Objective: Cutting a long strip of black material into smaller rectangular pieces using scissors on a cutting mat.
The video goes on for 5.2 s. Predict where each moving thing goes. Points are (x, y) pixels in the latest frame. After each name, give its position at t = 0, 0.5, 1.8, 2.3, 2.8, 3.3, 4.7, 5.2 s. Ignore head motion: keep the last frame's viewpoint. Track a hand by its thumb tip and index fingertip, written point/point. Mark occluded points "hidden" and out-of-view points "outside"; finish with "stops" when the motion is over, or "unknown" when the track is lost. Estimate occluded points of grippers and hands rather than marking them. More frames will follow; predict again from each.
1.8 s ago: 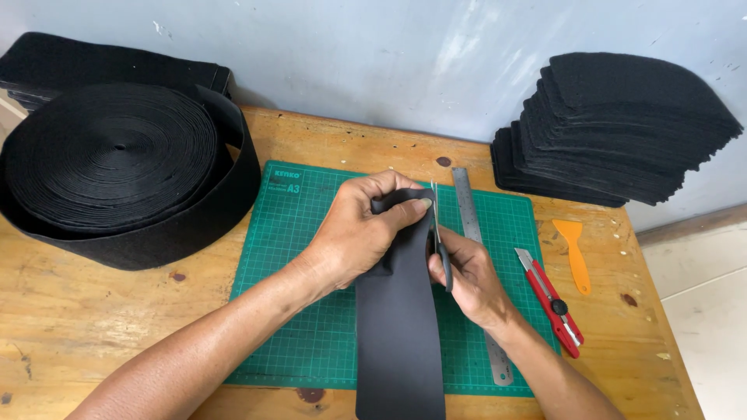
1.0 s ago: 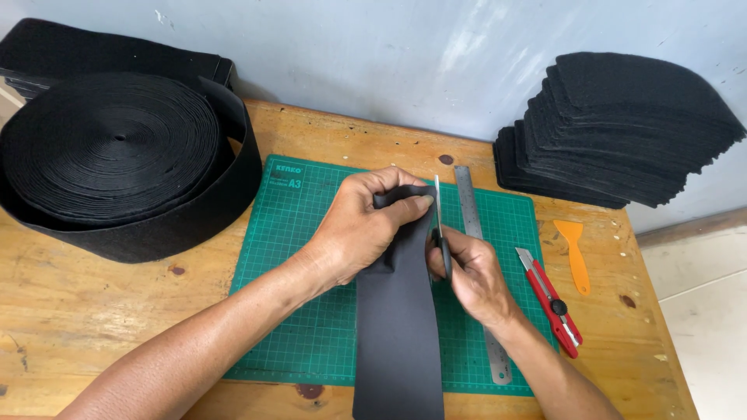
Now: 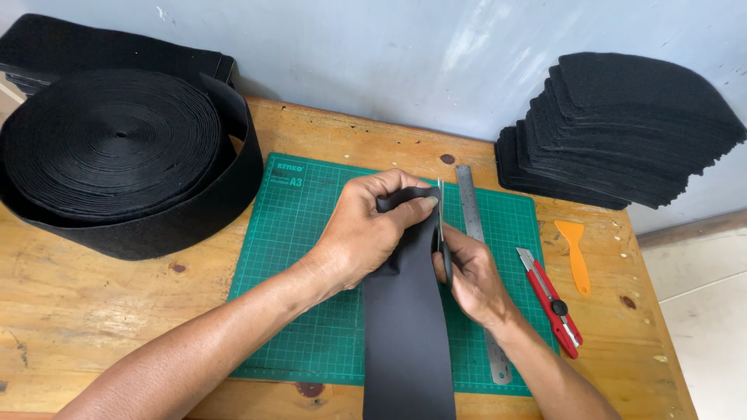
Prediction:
black rectangular piece of material: (405, 306) (402, 302) (350, 291) (387, 312) (414, 292) (416, 291) (409, 303) (410, 304)
scissors with black handles: (444, 232) (441, 231) (440, 236) (490, 208) (463, 219) (441, 232) (434, 231) (434, 231)
left hand: (429, 203)/(436, 196) (428, 200)/(435, 193) (417, 209)/(424, 208) (436, 234)/(442, 222) (434, 200)/(437, 201) (427, 190)/(431, 193) (420, 185)/(426, 188) (418, 187)/(425, 189)
right hand: (426, 252)/(428, 273) (425, 246)/(428, 269) (430, 259)/(443, 280) (460, 230)/(472, 201) (444, 237)/(440, 231) (427, 246)/(427, 267) stops

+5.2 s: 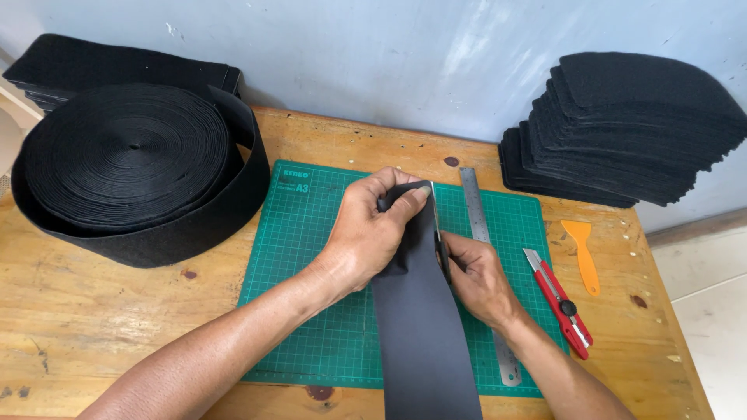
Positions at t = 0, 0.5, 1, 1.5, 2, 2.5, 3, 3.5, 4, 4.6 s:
black rectangular piece of material: (417, 306) (414, 306) (414, 304) (411, 301) (411, 299) (412, 301) (412, 300) (409, 298) (396, 321) (387, 317)
scissors with black handles: (439, 233) (440, 233) (439, 233) (458, 226) (439, 234) (441, 235) (442, 234) (440, 234) (469, 212) (515, 189)
left hand: (422, 190)/(429, 192) (423, 190)/(431, 191) (421, 191)/(430, 190) (425, 196)/(434, 194) (422, 193)/(430, 192) (423, 196)/(432, 194) (423, 198)/(432, 196) (424, 195)/(430, 194) (437, 248)/(438, 219) (431, 248)/(430, 213)
right hand: (431, 248)/(435, 271) (427, 248)/(438, 276) (428, 250)/(438, 275) (443, 239)/(441, 262) (425, 250)/(436, 271) (425, 247)/(436, 273) (426, 248)/(437, 274) (424, 249)/(434, 271) (451, 235)/(474, 211) (490, 209)/(518, 191)

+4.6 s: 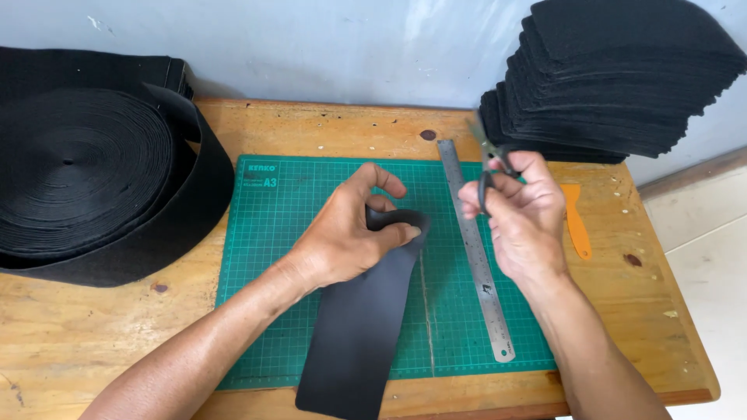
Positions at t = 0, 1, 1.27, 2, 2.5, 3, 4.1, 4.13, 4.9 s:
black rectangular piece of material: (363, 313) (340, 282) (331, 283) (324, 288) (336, 295) (329, 259) (340, 233) (340, 233) (354, 271)
scissors with black handles: (489, 161) (416, 219) (415, 220) (436, 206) (434, 196) (507, 155) (518, 158) (520, 158) (456, 180)
left hand: (403, 235)/(399, 197) (382, 182)/(391, 169) (380, 189)/(389, 179) (371, 208)/(382, 180) (392, 240)/(377, 187) (384, 206)/(392, 196) (366, 160)/(370, 158) (368, 160)/(372, 158) (430, 214)/(429, 212)
right hand: (464, 185)/(493, 163) (407, 242)/(416, 259) (408, 246)/(420, 262) (425, 226)/(427, 244) (419, 226)/(438, 199) (479, 182)/(499, 161) (508, 170)/(481, 196) (508, 170)/(480, 196) (435, 213)/(456, 187)

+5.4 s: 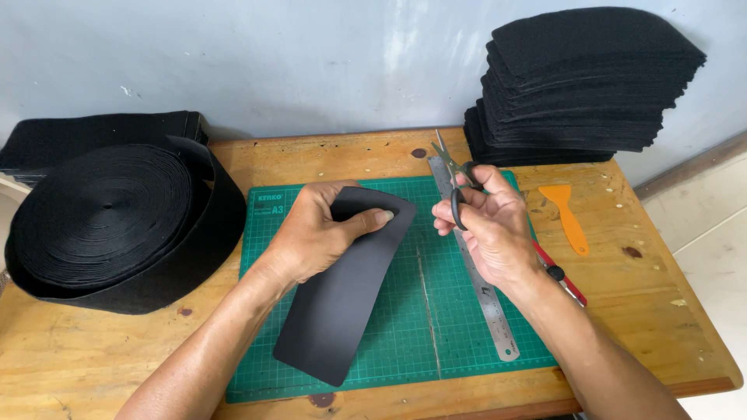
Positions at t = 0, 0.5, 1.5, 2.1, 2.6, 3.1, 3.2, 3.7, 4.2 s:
black rectangular piece of material: (342, 283) (340, 261) (376, 281) (373, 278) (360, 272) (346, 291) (341, 287) (332, 265) (352, 279)
scissors with black handles: (455, 178) (468, 171) (415, 224) (417, 228) (438, 199) (442, 191) (463, 179) (431, 224) (419, 231)
left hand: (392, 215)/(384, 219) (368, 184)/(359, 190) (390, 186)/(382, 193) (386, 184)/(378, 191) (383, 186)/(372, 192) (399, 225)/(392, 226) (393, 217)/(384, 216) (358, 173)/(351, 170) (375, 199)/(378, 192)
right hand: (438, 207)/(456, 181) (446, 190)/(458, 179) (403, 231)/(400, 254) (413, 235)/(400, 263) (433, 209)/(430, 241) (423, 220)/(435, 195) (439, 206)/(451, 184) (446, 238)/(413, 273) (438, 244)/(408, 285)

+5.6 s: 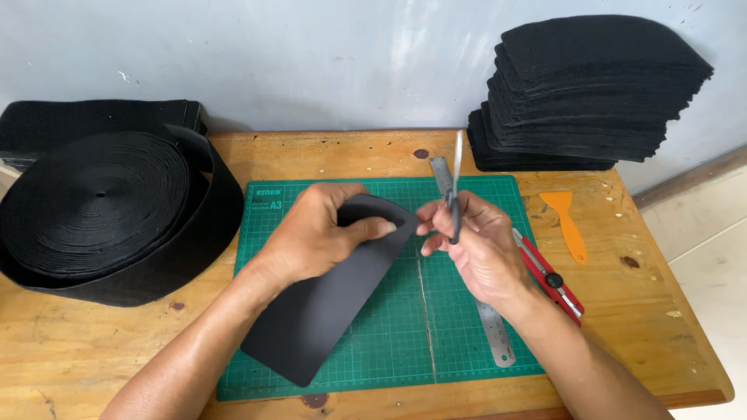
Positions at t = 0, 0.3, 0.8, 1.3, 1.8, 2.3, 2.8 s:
black rectangular piece of material: (328, 288) (323, 277) (325, 280) (336, 298) (313, 260) stops
scissors with black handles: (454, 192) (478, 183) (460, 183) (434, 204) (479, 175) (433, 210) (419, 223)
left hand: (392, 226)/(386, 223) (381, 213)/(374, 213) (377, 211)/(370, 212) (396, 233)/(388, 235) (362, 184)/(348, 189) (363, 185)/(352, 191) (363, 190)/(356, 194)
right hand: (432, 212)/(436, 220) (449, 199)/(443, 201) (440, 211)/(458, 190) (419, 235)/(436, 211) (458, 193)/(462, 188) (429, 221)/(423, 249) (416, 240)/(413, 264)

